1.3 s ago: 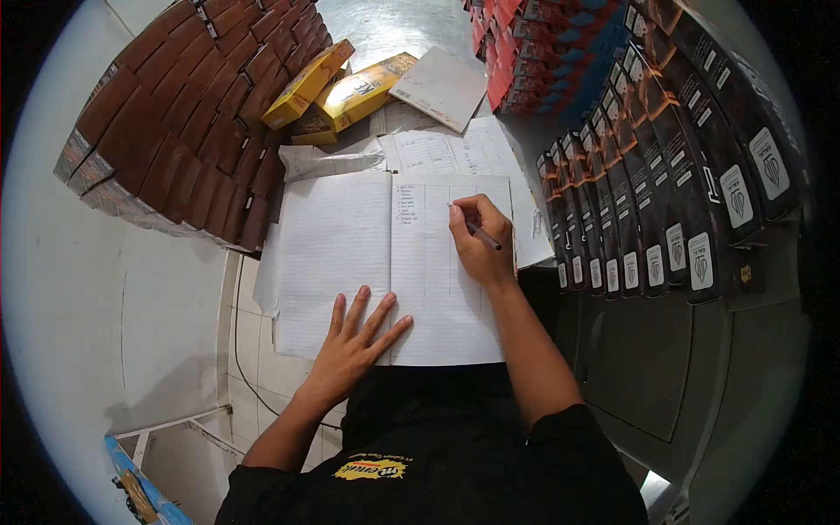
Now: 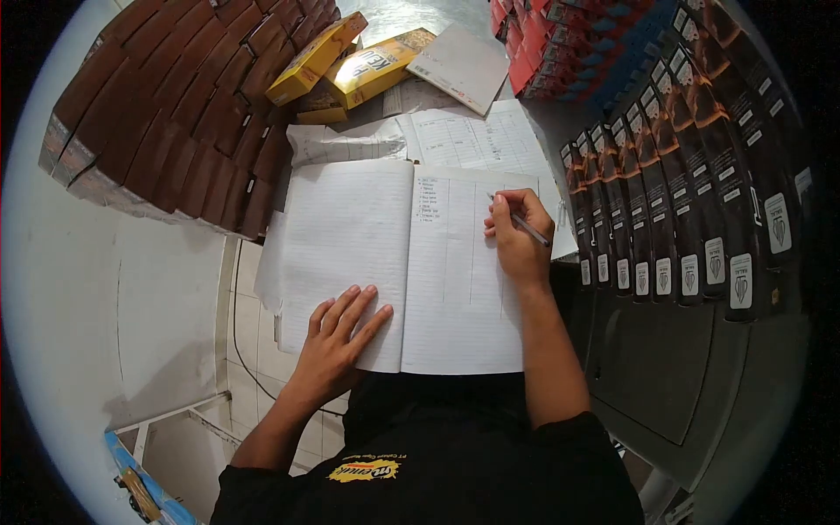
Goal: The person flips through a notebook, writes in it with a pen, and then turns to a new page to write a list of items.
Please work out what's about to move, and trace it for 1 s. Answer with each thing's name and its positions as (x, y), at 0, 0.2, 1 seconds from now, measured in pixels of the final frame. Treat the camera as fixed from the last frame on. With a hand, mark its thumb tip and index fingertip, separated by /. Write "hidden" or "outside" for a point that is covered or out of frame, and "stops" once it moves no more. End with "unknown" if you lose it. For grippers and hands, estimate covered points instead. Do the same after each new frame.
left hand: (360, 362)/(388, 311) (363, 372)/(392, 307) (420, 89)/(427, 86)

